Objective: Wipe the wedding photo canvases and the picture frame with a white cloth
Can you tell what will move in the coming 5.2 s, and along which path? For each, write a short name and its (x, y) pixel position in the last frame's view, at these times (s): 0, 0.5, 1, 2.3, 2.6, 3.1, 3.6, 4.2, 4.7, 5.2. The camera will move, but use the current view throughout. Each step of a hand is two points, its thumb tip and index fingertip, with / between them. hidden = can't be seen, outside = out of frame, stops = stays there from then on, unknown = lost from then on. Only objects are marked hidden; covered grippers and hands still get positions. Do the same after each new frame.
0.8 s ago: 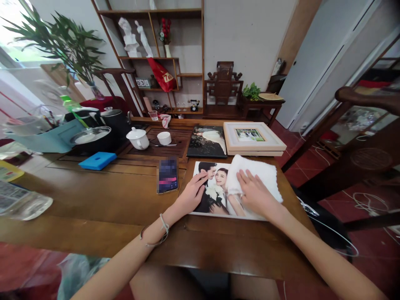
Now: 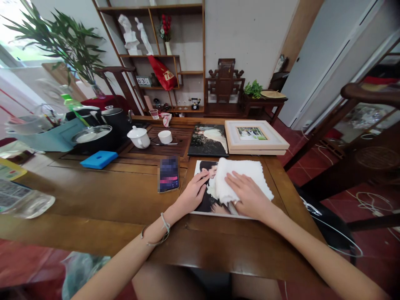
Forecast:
white cloth: (241, 182) (249, 168) (243, 170) (233, 202) (235, 166) (237, 196) (235, 199) (230, 195) (224, 201) (237, 174)
right hand: (237, 199)/(225, 179) (243, 180)/(235, 164) (237, 185)/(226, 169) (241, 227)/(215, 204) (228, 178)/(219, 164) (241, 218)/(218, 196) (238, 224)/(215, 199) (220, 217)/(210, 192) (211, 216)/(206, 192) (229, 186)/(220, 172)

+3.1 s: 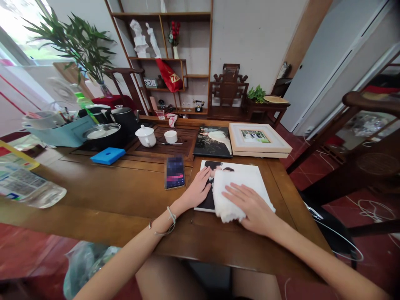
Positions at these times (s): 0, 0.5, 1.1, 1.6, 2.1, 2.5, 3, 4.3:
white cloth: (241, 195) (238, 198) (233, 194) (228, 199) (241, 175) (236, 195) (239, 170) (246, 204)
right hand: (245, 217)/(222, 194) (241, 222)/(219, 198) (224, 215)/(215, 191) (216, 213)/(211, 191) (233, 186)/(224, 172) (237, 217)/(218, 195) (235, 183)/(222, 165) (249, 230)/(222, 201)

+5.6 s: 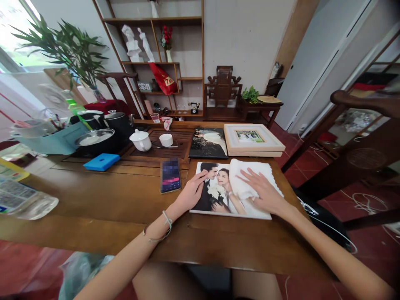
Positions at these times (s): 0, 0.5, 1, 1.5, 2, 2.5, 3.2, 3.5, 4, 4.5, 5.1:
white cloth: (255, 180) (254, 190) (230, 209) (225, 192) (241, 199) (211, 166) (214, 208) (235, 219) (236, 174) (237, 183) (240, 208)
left hand: (203, 182)/(211, 176) (203, 182)/(211, 176) (204, 184)/(212, 178) (203, 182)/(210, 175) (207, 184)/(214, 182) (208, 187)/(214, 186) (202, 176)/(211, 177) (208, 182)/(214, 180) stops
right hand: (252, 195)/(236, 176) (253, 210)/(233, 186) (229, 234)/(206, 203) (213, 211)/(209, 185) (233, 220)/(222, 195) (202, 173)/(199, 170) (198, 227)/(197, 198) (219, 246)/(212, 211) (227, 187)/(219, 170) (235, 200)/(219, 182) (243, 233)/(218, 206)

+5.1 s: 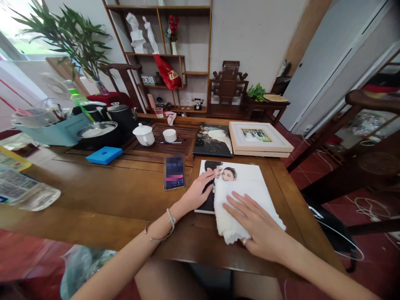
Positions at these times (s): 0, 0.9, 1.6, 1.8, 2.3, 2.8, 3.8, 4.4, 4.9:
white cloth: (246, 209) (249, 197) (249, 223) (254, 186) (249, 197) (262, 178) (259, 203) (262, 196) (225, 205)
right hand: (248, 235)/(223, 206) (251, 220)/(226, 194) (260, 258)/(223, 222) (253, 205)/(234, 183) (250, 223)/(226, 195) (257, 195)/(242, 176) (263, 229)/(235, 198) (261, 219)/(238, 191) (206, 222)/(205, 191)

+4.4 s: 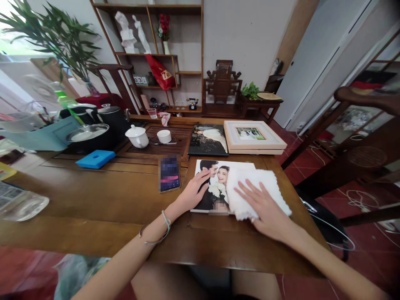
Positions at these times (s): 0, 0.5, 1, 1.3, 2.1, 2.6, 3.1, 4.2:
white cloth: (257, 193) (221, 204) (244, 177) (213, 160) (236, 203) (233, 175) (243, 170) (237, 208)
right hand: (257, 217)/(234, 190) (202, 222)/(201, 191) (238, 189)/(231, 175) (205, 168)/(203, 161) (242, 229)/(215, 202) (230, 194)/(215, 174) (234, 184)/(225, 166) (240, 237)/(214, 208)

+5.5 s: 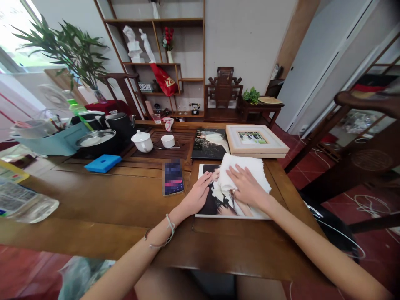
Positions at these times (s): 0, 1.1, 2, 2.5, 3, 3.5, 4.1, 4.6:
white cloth: (244, 174) (251, 172) (253, 173) (254, 197) (246, 196) (235, 174) (228, 221) (237, 171)
right hand: (237, 191)/(227, 172) (245, 185)/(235, 169) (245, 187)/(232, 169) (248, 217)/(229, 193) (241, 217)/(223, 192) (227, 188)/(217, 171) (207, 249)/(201, 210) (223, 175)/(220, 174)

